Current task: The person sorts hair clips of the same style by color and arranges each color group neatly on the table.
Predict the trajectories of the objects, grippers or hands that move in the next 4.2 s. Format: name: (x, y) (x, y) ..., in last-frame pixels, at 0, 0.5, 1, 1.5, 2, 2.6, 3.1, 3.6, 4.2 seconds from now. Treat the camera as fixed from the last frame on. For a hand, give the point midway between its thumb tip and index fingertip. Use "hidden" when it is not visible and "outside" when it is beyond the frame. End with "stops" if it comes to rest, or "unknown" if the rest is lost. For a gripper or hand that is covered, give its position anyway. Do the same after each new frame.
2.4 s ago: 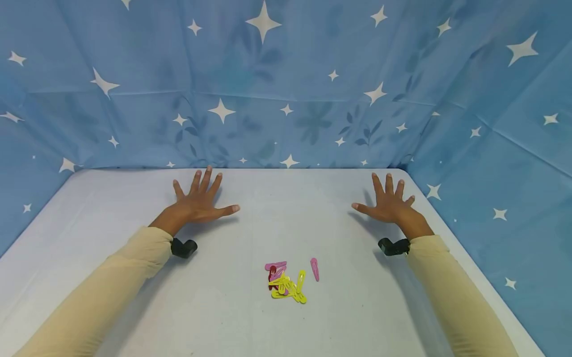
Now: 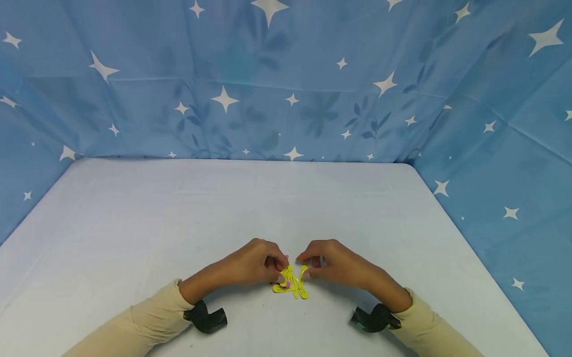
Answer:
yellow hair clip: (286, 273) (285, 271) (286, 273) (287, 274) (288, 278) (287, 274) (286, 269) (282, 255) (277, 228)
yellow hair clip: (302, 274) (303, 273) (303, 276) (300, 277) (301, 271) (307, 265) (306, 256) (312, 245) (310, 231)
left hand: (289, 277) (288, 276) (289, 276) (289, 275) (286, 279) (288, 276) (287, 276) (288, 261) (285, 227)
right hand: (305, 270) (305, 274) (307, 276) (309, 276) (307, 272) (311, 270) (311, 259) (316, 248) (313, 233)

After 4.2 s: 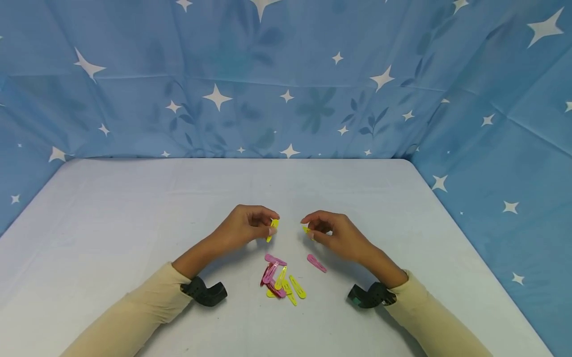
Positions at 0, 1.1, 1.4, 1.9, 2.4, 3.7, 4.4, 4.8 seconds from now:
yellow hair clip: (273, 229) (276, 199) stops
yellow hair clip: (307, 230) (309, 202) (305, 198) (299, 196) (291, 194) (287, 197) stops
left hand: (281, 227) (281, 195) stops
right hand: (310, 232) (311, 196) (308, 193) (303, 189) (295, 188) (303, 192) (301, 216) (296, 240)

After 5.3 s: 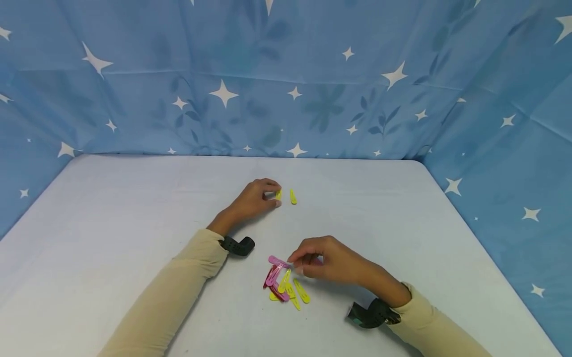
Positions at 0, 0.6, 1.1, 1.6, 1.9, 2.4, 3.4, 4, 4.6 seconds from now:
yellow hair clip: (302, 292) (302, 292) (301, 289) (299, 279) (298, 277) (299, 272) (310, 232) (311, 207) (309, 196)
right hand: (297, 269) (299, 285) (301, 287) (298, 276) (297, 273) (298, 269) (312, 229) (315, 202) (314, 191)

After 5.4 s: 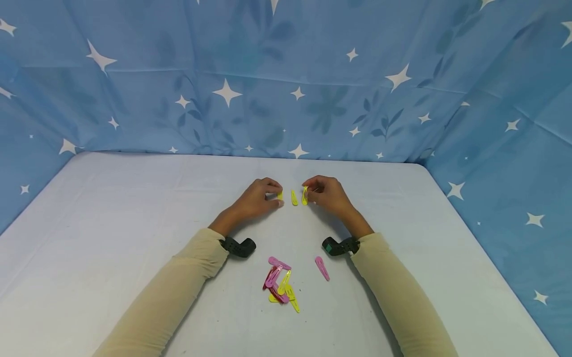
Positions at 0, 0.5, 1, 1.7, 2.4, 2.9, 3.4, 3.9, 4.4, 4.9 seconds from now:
right hand: (309, 191) (309, 192) (311, 188) (304, 195) (303, 224) (297, 248) (295, 267) (296, 274) (291, 283) (290, 290)

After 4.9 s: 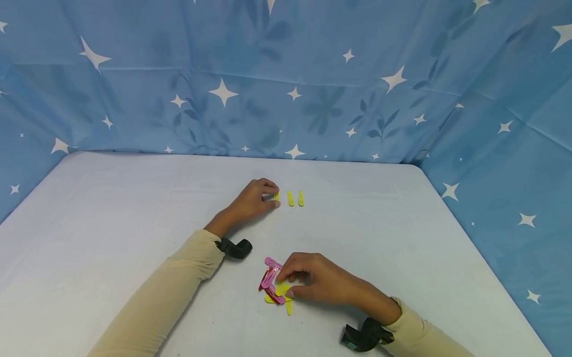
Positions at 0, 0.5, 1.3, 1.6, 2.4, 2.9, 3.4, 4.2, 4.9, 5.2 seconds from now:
yellow hair clip: (288, 300) (288, 300) (290, 298) (287, 296) (289, 274) (295, 262) (314, 235) (318, 213) (318, 195) (315, 195)
right hand: (286, 291) (287, 289) (290, 294) (289, 292) (291, 264) (296, 254) (316, 228) (320, 205) (322, 188) (319, 188)

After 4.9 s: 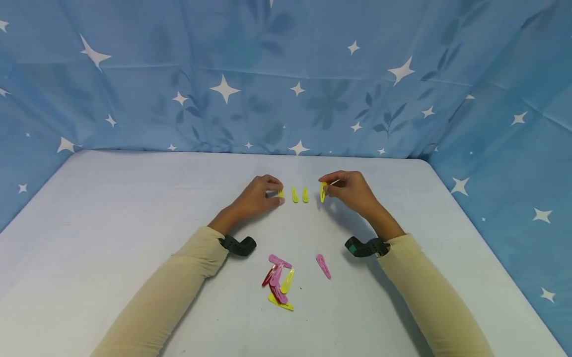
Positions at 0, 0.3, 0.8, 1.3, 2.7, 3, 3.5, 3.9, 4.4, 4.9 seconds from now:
right hand: (327, 185) (324, 185) (320, 187) (319, 189) (326, 196) (320, 202) (314, 216) (305, 235) (298, 254) (290, 273)

